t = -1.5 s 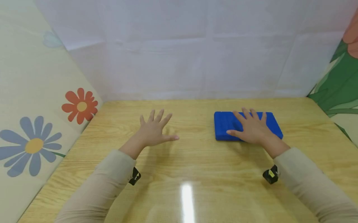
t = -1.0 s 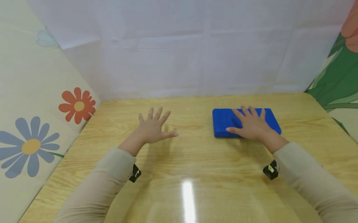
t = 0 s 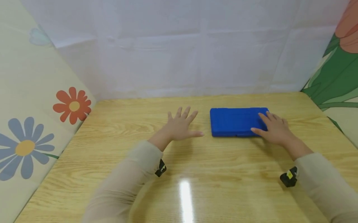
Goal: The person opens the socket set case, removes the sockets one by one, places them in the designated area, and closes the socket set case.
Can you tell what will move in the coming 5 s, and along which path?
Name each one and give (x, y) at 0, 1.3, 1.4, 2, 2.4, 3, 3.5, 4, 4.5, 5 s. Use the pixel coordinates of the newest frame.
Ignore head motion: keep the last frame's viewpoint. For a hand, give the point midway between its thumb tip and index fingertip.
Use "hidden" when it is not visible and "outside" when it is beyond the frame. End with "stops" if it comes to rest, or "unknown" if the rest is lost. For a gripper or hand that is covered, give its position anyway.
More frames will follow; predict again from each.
blue plastic socket set case: (242, 122) (242, 121) (242, 122) (240, 122) (228, 122) (213, 126) (204, 131) (199, 135) stops
left hand: (189, 121) (210, 124) (210, 124) (208, 124) (197, 125) (181, 131) (172, 136) (166, 141) (169, 142) (169, 142)
right hand: (243, 121) (251, 120) (251, 120) unknown

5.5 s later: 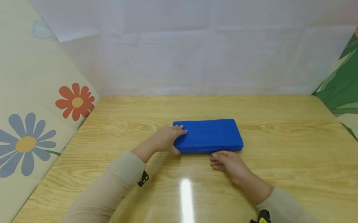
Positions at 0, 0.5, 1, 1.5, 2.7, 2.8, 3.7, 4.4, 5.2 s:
blue plastic socket set case: (208, 136) (208, 134) (207, 136) (206, 139) (202, 143) stops
small silver bit socket: hidden hidden hidden hidden hidden hidden hidden (237, 120) (230, 117)
small silver bit socket: hidden hidden hidden hidden hidden hidden hidden (229, 121) (224, 117)
left hand: (173, 142) (172, 138) (172, 141) (171, 144) (167, 142) (165, 141) (161, 151) (161, 157) (160, 156)
right hand: (200, 155) (196, 147) (200, 152) (199, 156) (218, 146) (218, 145) (220, 126) (223, 113) (217, 111)

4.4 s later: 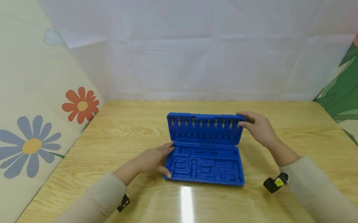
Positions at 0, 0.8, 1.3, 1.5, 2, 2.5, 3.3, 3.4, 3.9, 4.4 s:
blue plastic socket set case: (205, 149) (203, 149) (201, 152) (201, 152) (197, 155) (197, 154) stops
small silver bit socket: (238, 125) (231, 122) (225, 127) (226, 127) (223, 128) (222, 127) (236, 129) (238, 132) (242, 135) (242, 135)
small silver bit socket: (230, 125) (225, 121) (219, 126) stops
small silver bit socket: (223, 124) (218, 121) (214, 126) (211, 126) stops
small silver bit socket: (216, 123) (212, 120) (208, 126) (205, 126) stops
right hand: (224, 117) (219, 115) (214, 124) (213, 124) (211, 127) (211, 125) (223, 124) (226, 126) (229, 130) (229, 129)

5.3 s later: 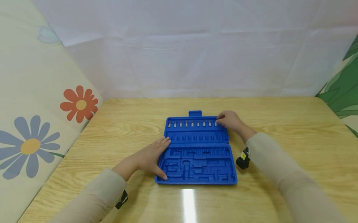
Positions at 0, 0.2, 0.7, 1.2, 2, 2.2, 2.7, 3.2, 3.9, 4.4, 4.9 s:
small silver bit socket: (216, 123) (216, 124) (215, 124) (216, 123) (230, 120) (236, 120) (249, 126) (250, 129) stops
right hand: (205, 120) (203, 121) (203, 120) (204, 121) (218, 116) (225, 116) (236, 122) (237, 126) (237, 126) (240, 123) (228, 122)

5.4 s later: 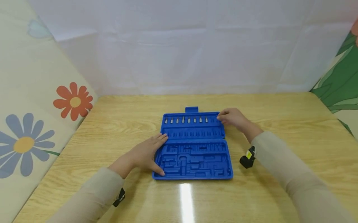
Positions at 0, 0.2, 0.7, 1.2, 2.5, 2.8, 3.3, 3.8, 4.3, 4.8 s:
small silver bit socket: (206, 120) (206, 120) (206, 119) (206, 120) (212, 123) (227, 121) (249, 121) (251, 126) stops
right hand: (206, 117) (199, 117) (196, 118) (194, 117) (199, 119) (214, 117) (235, 116) (237, 121) stops

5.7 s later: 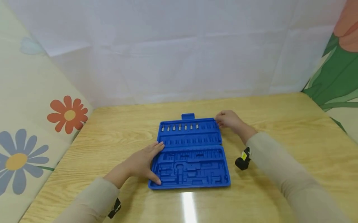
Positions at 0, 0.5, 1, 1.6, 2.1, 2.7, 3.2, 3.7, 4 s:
small silver bit socket: (197, 126) (197, 126) (198, 126) (197, 126) (196, 124) (204, 124) (226, 123) (251, 121) (253, 126)
right hand: (203, 118) (187, 122) (186, 124) (186, 123) (184, 122) (191, 120) (213, 118) (238, 116) (239, 121)

